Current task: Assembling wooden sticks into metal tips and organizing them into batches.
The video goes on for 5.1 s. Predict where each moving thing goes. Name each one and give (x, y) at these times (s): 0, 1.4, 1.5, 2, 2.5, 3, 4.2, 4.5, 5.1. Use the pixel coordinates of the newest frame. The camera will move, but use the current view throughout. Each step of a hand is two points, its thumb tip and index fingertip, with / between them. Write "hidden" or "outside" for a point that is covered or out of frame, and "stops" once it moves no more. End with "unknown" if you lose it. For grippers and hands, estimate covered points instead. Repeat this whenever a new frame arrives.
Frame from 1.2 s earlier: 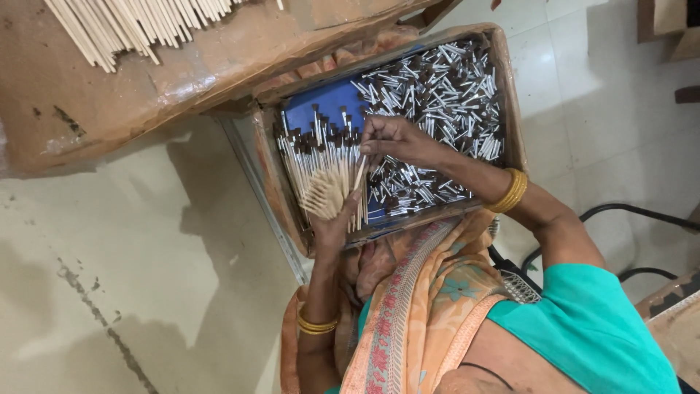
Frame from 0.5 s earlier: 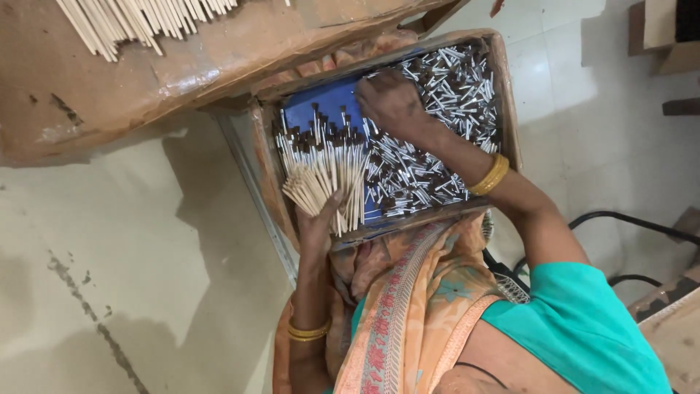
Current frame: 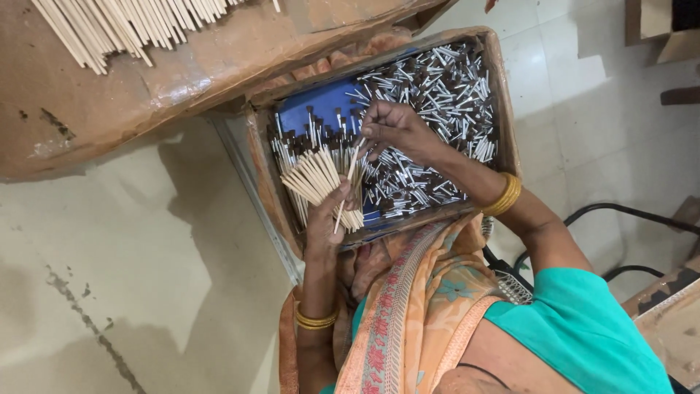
bundle of wooden sticks: (317, 184) (324, 188) (354, 197) (311, 198) (312, 184) (321, 188) (321, 184) (326, 184) (315, 207)
wooden stick with metal tip: (349, 178) (355, 172) (357, 164) hidden hidden hidden hidden hidden hidden
left hand: (345, 187)/(346, 180) (354, 187)/(350, 182) (358, 191)/(350, 182) (335, 198)/(329, 193) (341, 187)/(342, 180) (357, 191)/(351, 183) (348, 189)/(350, 181) (358, 190)/(354, 181) (333, 211)/(328, 206)
right hand: (367, 127)/(366, 131) (362, 139)/(361, 142) (360, 141)/(359, 147) (369, 109)/(353, 100) (363, 126)/(361, 130) (370, 141)/(369, 144) (371, 129)/(369, 130) (370, 144)/(371, 144) (373, 115)/(371, 103)

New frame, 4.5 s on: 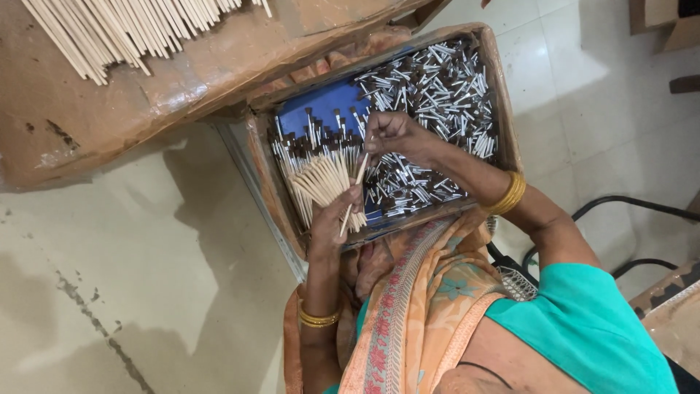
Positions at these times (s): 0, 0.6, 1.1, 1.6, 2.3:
bundle of wooden sticks: (325, 185) (315, 207) (311, 188) (315, 192) (311, 199)
left hand: (356, 190)/(353, 181) (333, 211)/(328, 206) (339, 189)/(342, 184) (350, 190)/(344, 182) (333, 203)/(327, 194)
right hand: (367, 143)/(369, 143) (370, 114)/(369, 102) (361, 124)/(360, 128) (362, 140)/(362, 144) (348, 98)/(353, 95)

